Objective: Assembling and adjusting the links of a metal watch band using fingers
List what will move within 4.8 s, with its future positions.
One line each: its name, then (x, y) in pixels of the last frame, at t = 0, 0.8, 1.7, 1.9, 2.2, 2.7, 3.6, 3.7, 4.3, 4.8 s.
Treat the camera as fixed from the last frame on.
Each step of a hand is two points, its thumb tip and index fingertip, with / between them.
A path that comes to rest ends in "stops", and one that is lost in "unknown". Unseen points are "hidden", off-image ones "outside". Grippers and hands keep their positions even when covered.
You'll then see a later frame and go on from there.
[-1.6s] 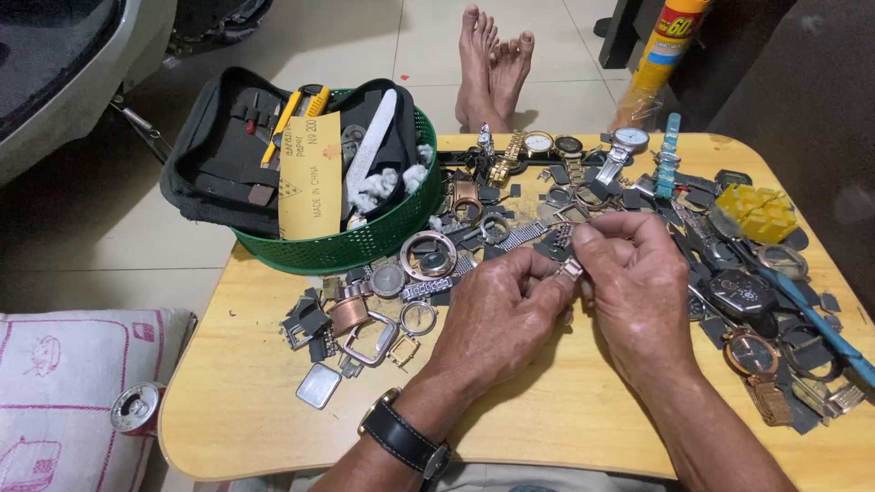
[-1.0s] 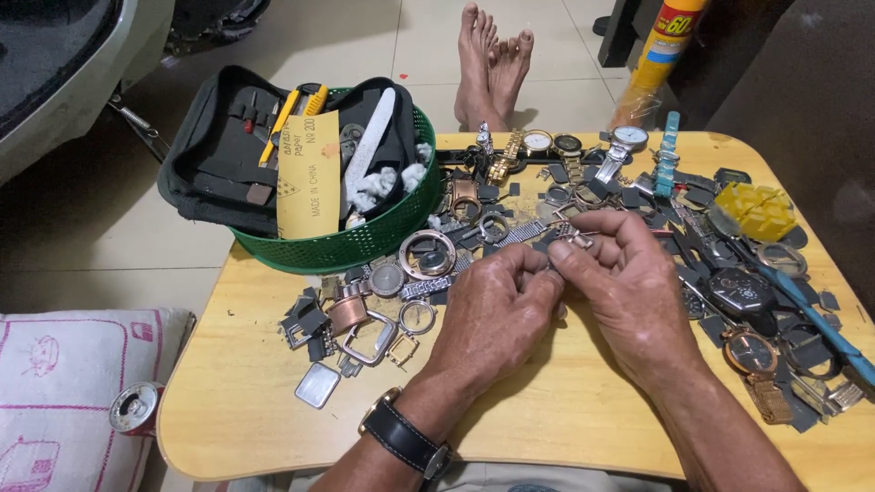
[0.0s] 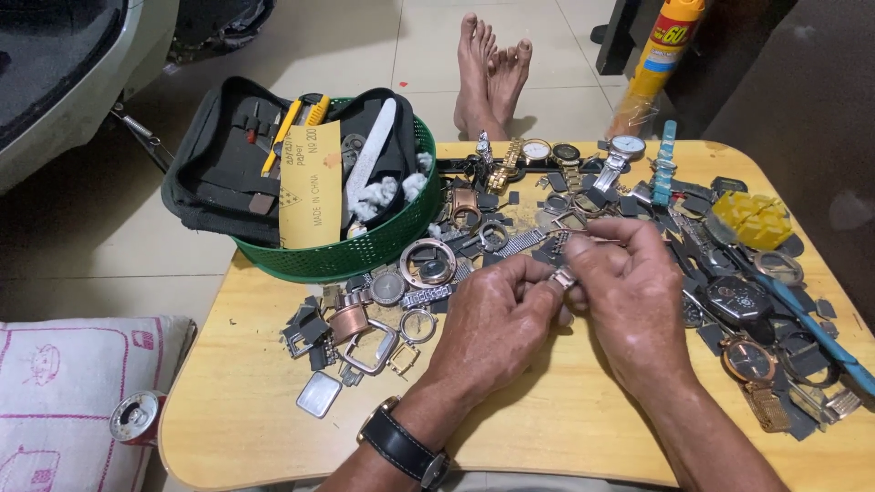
metal link watch band: (562, 277) (574, 250) (566, 274) (571, 253) (560, 275) (554, 263) (553, 260) (560, 251) (560, 264) (555, 259)
left hand: (553, 297)/(566, 292) (548, 293)/(563, 288) (550, 293)/(565, 289) (544, 291)/(559, 288) (546, 295)/(561, 293) (533, 276)/(550, 274) (538, 274)/(553, 276) (538, 272)/(553, 275) (544, 280)/(559, 284) (537, 273)/(556, 278)

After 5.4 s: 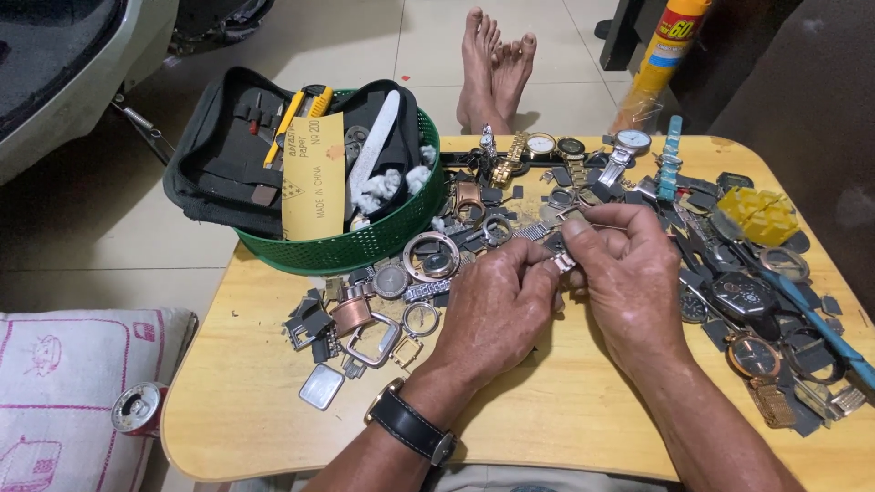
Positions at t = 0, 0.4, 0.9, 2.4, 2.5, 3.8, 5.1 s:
metal link watch band: (565, 260) (564, 261) (565, 251) (561, 259) (558, 256) (538, 252) (534, 245)
left hand: (546, 273)/(562, 278) (548, 274)/(563, 276) (545, 268)/(559, 270) (542, 266)/(560, 271) (536, 263)/(556, 268) (512, 242)/(500, 222) (512, 233)/(509, 228)
right hand: (570, 225)/(590, 212) (571, 224)/(592, 215) (565, 231)/(584, 211) (566, 226)/(582, 216) (552, 232)/(565, 219) (557, 235)/(558, 231) (548, 255)/(552, 232)

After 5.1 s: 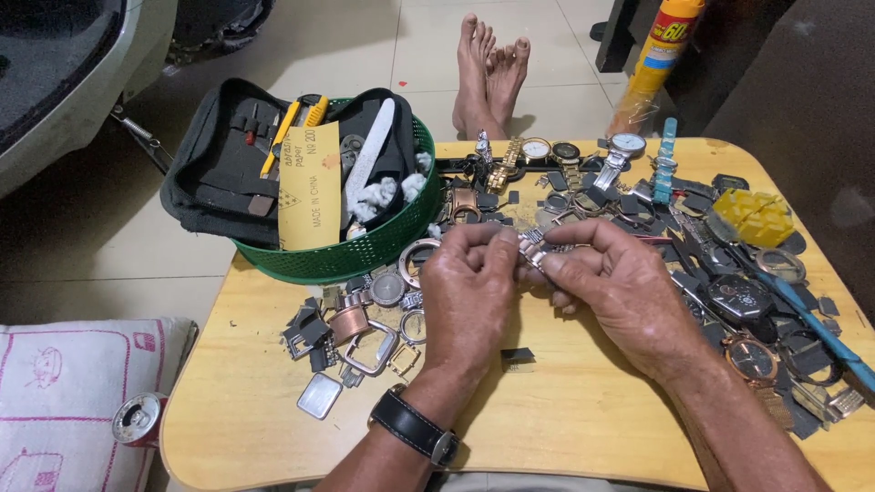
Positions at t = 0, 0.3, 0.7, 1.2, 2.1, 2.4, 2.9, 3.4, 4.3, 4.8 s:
metal link watch band: (532, 250) (530, 242) (518, 245) (549, 249) (556, 266) (556, 262) (555, 265) (560, 249) (558, 241) (560, 251)
left hand: (509, 239)/(507, 233) (516, 248)/(513, 230) (499, 241)/(498, 225) (526, 272)/(538, 230) (540, 285)/(549, 249) (553, 281)/(555, 268) (546, 289)/(557, 276) (549, 287)/(558, 278) (542, 274)/(559, 275) (544, 268)/(561, 271)
right hand: (546, 260)/(550, 237) (544, 263)/(559, 238) (564, 235)/(572, 225) (538, 260)/(556, 235) (559, 246)/(585, 213) (571, 239)/(594, 215) (556, 241)/(581, 222) (558, 255)/(582, 219) (554, 243)/(582, 215) (572, 230)/(574, 211)

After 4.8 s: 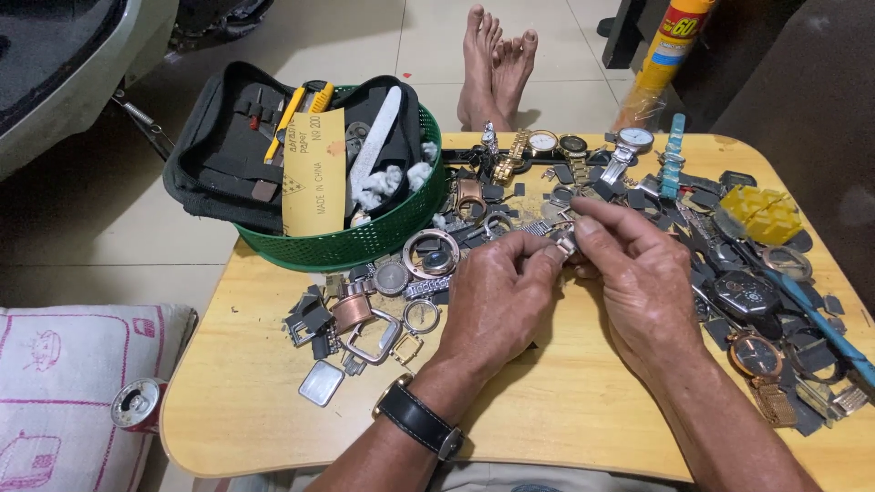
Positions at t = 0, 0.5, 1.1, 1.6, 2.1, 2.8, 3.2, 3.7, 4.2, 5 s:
left hand: (548, 260)/(565, 263) (552, 267)/(570, 263) (560, 275)/(575, 271) (547, 250)/(565, 238) (543, 254)/(553, 227) (542, 264)/(555, 233) (537, 267)/(564, 236) (552, 272)/(555, 257) (552, 274)/(561, 263) (552, 269)/(563, 260)
right hand: (578, 223)/(580, 203) (580, 222)/(596, 207) (586, 222)/(600, 207) (557, 229)/(593, 195) (560, 239)/(590, 205) (561, 236)/(589, 209) (578, 222)/(601, 206) (580, 218)/(607, 203) (557, 237)/(590, 209) (580, 223)/(600, 212)

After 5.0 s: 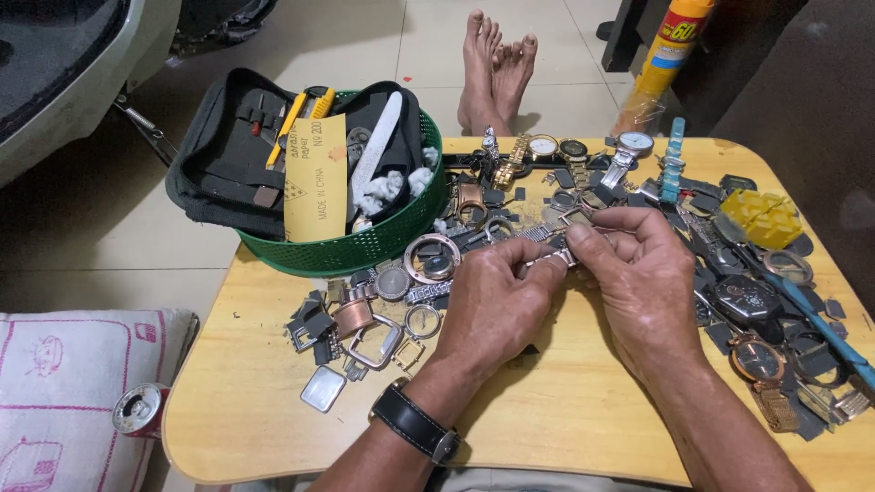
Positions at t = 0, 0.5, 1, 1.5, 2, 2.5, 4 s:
metal link watch band: (559, 256) (571, 239) (568, 248) (572, 240) (562, 249) (569, 254) (558, 255)
left hand: (551, 273)/(563, 264) (542, 261)/(562, 269) (546, 258)/(564, 260) (552, 257)/(565, 264) (544, 253)/(558, 253) (549, 261)/(561, 267) (538, 256)/(564, 236)
right hand: (579, 227)/(600, 216) (554, 241)/(588, 213) (593, 223)/(614, 210) (557, 237)/(596, 213) (578, 224)/(587, 219) (589, 227)/(610, 208) (562, 236)/(577, 209)

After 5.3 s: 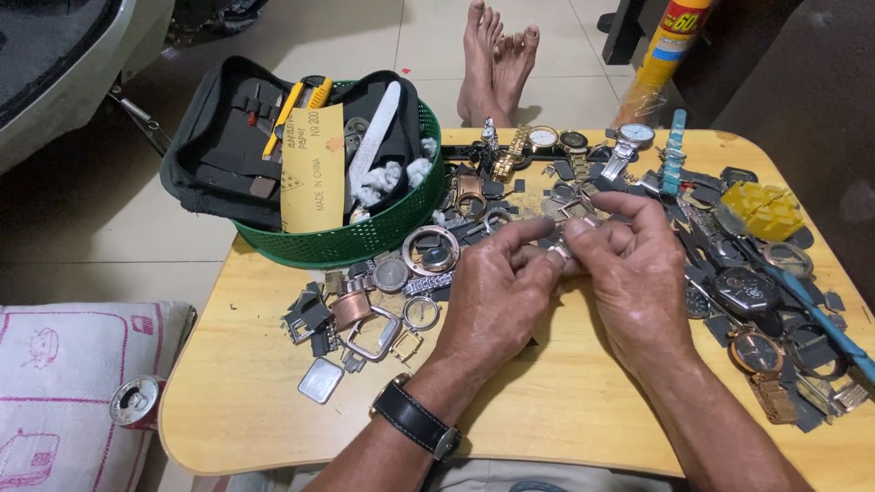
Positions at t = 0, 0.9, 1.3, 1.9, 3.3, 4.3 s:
metal link watch band: (559, 250) (564, 249) (565, 249) (565, 251) (563, 232) (563, 235)
left hand: (548, 262)/(551, 228) (544, 255)/(556, 235) (555, 269)/(558, 245) (557, 268)/(565, 246) (546, 257)/(544, 223) (547, 260)/(555, 239)
right hand: (576, 221)/(600, 199) (573, 224)/(583, 208) (584, 216)/(604, 206) (576, 214)/(592, 209) (550, 231)/(579, 202) (564, 229)/(590, 207)

